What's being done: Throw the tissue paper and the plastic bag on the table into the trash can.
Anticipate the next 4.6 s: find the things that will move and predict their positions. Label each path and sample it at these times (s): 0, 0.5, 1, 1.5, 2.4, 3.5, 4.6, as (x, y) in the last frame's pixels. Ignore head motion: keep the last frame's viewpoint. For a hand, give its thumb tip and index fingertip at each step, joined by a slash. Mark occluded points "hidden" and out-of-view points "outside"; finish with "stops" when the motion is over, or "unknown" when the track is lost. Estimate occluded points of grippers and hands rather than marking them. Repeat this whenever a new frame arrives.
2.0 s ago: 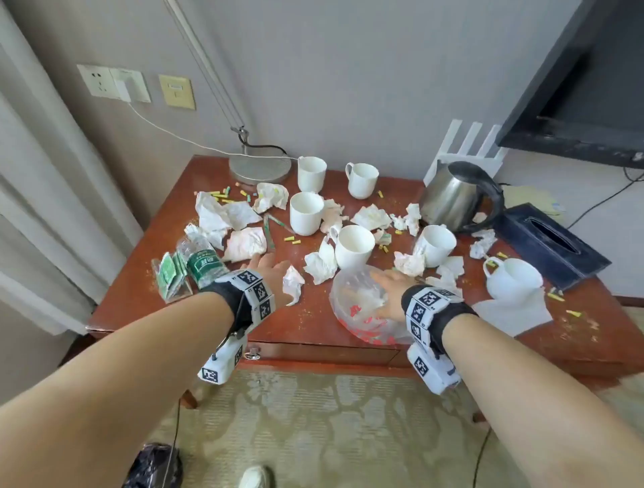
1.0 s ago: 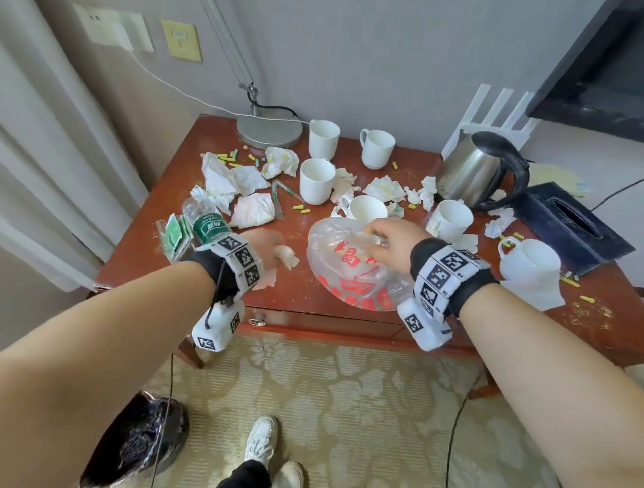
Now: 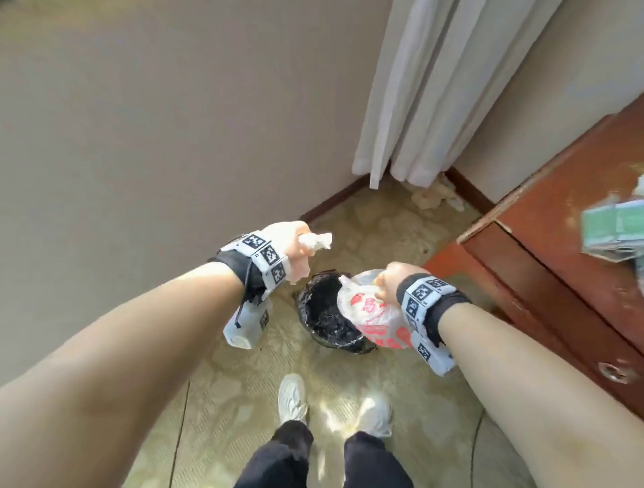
clear plastic bag with red print: (372, 312) (334, 311) (327, 317) stops
small pinkish crumpled tissue: (313, 244) (302, 278) (340, 297) (335, 317) stops
left hand: (306, 257)/(311, 256) (294, 278)/(296, 278) (337, 302)/(335, 276) (363, 273)/(360, 230) outside outside outside
right hand: (377, 290)/(383, 292) (339, 306)/(345, 297) (362, 297)/(364, 288) (396, 279)/(398, 266) outside outside outside

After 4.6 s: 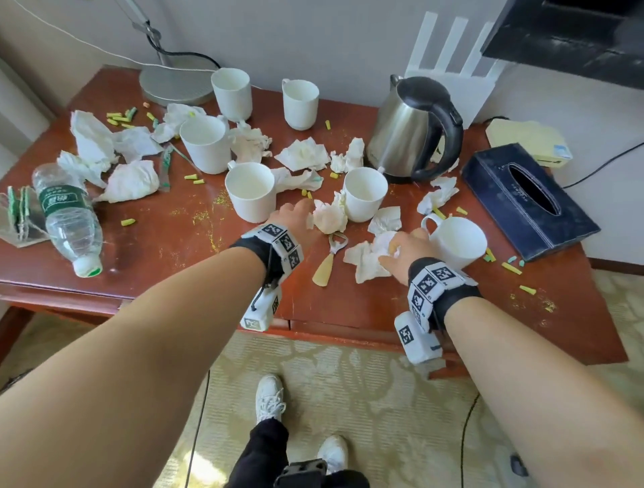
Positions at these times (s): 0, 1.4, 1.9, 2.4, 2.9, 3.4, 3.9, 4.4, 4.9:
crumpled white tissue: (308, 219) (77, 214) outside outside outside outside outside stops
stained crumpled tissue: (330, 215) (143, 248) outside outside outside outside hidden hidden hidden
flat white tissue sheet: (385, 247) (242, 262) outside outside (7, 410) (34, 407) (51, 382) stops
long crumpled white tissue: (364, 260) (214, 259) outside outside (7, 415) (37, 411) (44, 416) stops
left hand: (316, 229)/(308, 199) (128, 242)/(110, 235) outside outside outside outside outside outside outside
right hand: (383, 255)/(392, 246) (259, 244)/(234, 239) outside outside outside (14, 402)/(15, 383) (13, 385)/(17, 364) outside outside

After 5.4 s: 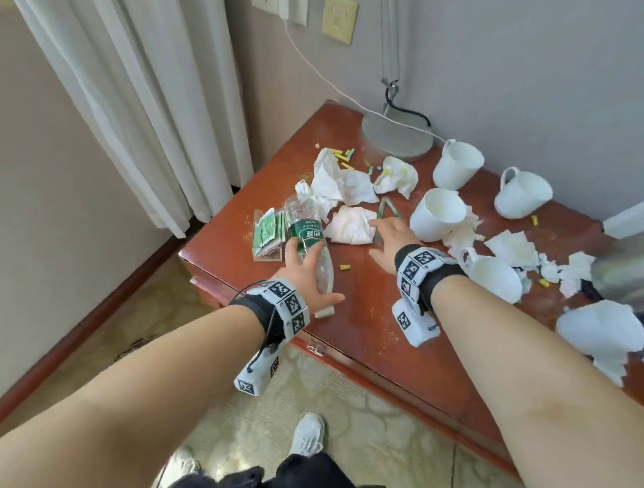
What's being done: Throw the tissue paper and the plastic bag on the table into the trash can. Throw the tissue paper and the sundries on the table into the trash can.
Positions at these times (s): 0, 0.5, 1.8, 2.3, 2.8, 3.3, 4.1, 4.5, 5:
plastic water bottle with green label: (309, 239) (304, 235) (23, 369) (149, 376) (169, 385) (171, 397) stops
pinkish white tissue wad: (351, 225) (340, 233) (143, 308) (178, 326) (177, 342) (159, 375) (167, 376) stops
left hand: (342, 295)/(319, 240) (315, 286)/(293, 234) outside (136, 393)/(128, 373) (147, 385)/(148, 378) (108, 391)/(84, 366) (80, 305)/(61, 231) (225, 225)/(236, 173) (291, 154)/(305, 131)
right hand: (371, 250)/(371, 221) (350, 241)/(342, 228) (124, 319)/(131, 307) (166, 325)/(170, 316) (161, 342)/(166, 336) (138, 366)/(144, 354) (130, 319)/(144, 279) (327, 246)/(340, 212) (369, 192)/(376, 172)

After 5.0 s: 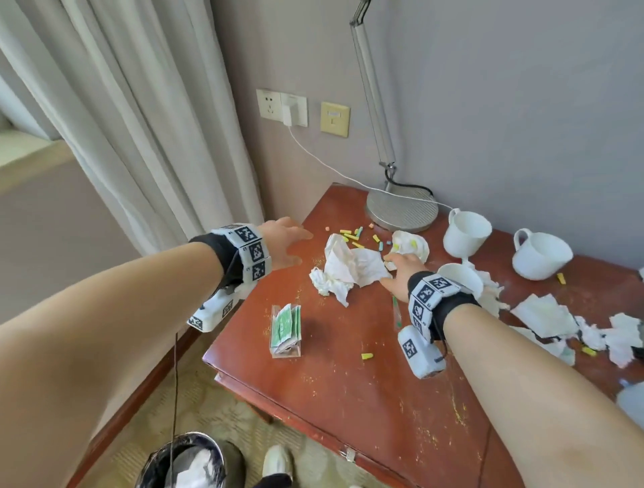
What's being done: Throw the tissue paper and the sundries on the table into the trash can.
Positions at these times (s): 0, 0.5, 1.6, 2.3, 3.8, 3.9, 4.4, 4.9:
large crumpled white tissues: (345, 268) (341, 273) (364, 249) (357, 251) (114, 344) (85, 371) (111, 471) (174, 481)
crumpled tissue with yellow bits: (409, 246) (409, 246) (399, 250) (391, 270) (169, 325) (135, 350) (151, 460) (183, 465)
left hand: (301, 257)/(313, 232) (323, 276)/(356, 258) (341, 245)/(354, 237) (339, 248)/(349, 239) (41, 398)/(57, 361) (7, 425)/(26, 390) outside/(88, 467) outside/(158, 485)
right hand: (380, 278)/(385, 256) (367, 275)/(361, 251) (400, 263)/(399, 238) (389, 261)/(398, 260) (169, 325)/(157, 317) (133, 350)/(125, 344) (152, 454)/(154, 445) (178, 477)/(180, 452)

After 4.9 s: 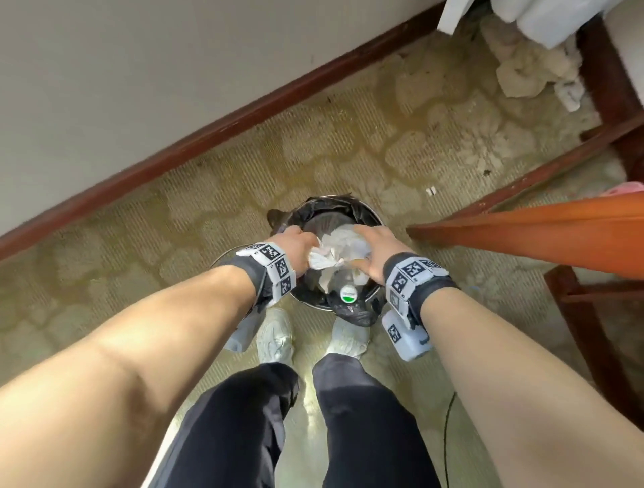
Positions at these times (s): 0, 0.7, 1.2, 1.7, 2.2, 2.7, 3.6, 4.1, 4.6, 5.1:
crumpled tissue with yellow bits: (353, 247) (363, 272) (363, 272) hidden hidden hidden hidden hidden hidden hidden
left hand: (309, 262)/(315, 246) (370, 258)/(403, 109) unknown
right hand: (351, 261)/(353, 226) (509, 240)/(528, 156) unknown

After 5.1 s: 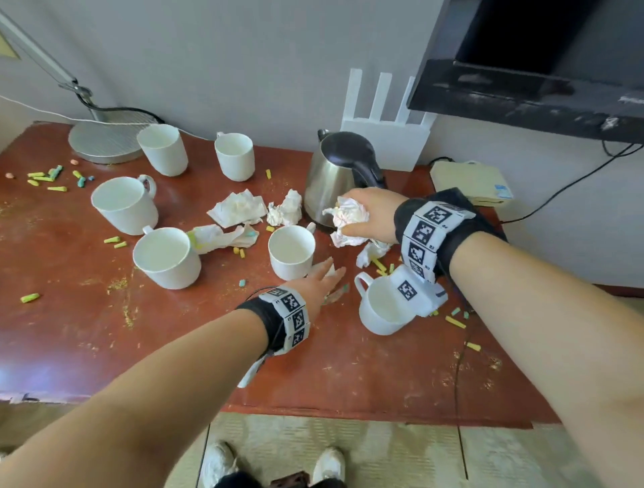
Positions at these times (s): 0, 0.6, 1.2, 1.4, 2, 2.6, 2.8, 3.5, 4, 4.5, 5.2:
thin clear and green wrapper: (336, 293) (338, 312) (348, 287) (352, 278) (363, 250) (154, 332) outside outside outside outside outside
pink-stained crumpled tissue: (348, 220) (367, 223) (416, 210) (423, 209) (429, 195) (213, 261) outside outside outside outside outside
small white tissue piece: (330, 272) (329, 300) (366, 254) (372, 256) (360, 227) (91, 327) outside outside outside outside outside
twisted white tissue: (373, 252) (373, 252) (383, 242) (386, 238) (381, 207) (103, 273) outside outside outside outside outside
left hand: (314, 306)/(342, 265) (317, 306)/(317, 293) (358, 248)/(362, 242) (363, 247)/(359, 246) (352, 220)/(351, 219) (96, 304)/(88, 325) outside outside outside outside outside
right hand: (341, 228)/(341, 194) (360, 231)/(353, 200) (408, 218)/(408, 187) (414, 216)/(413, 189) (415, 204)/(412, 173) (214, 264)/(211, 209) outside outside outside outside outside

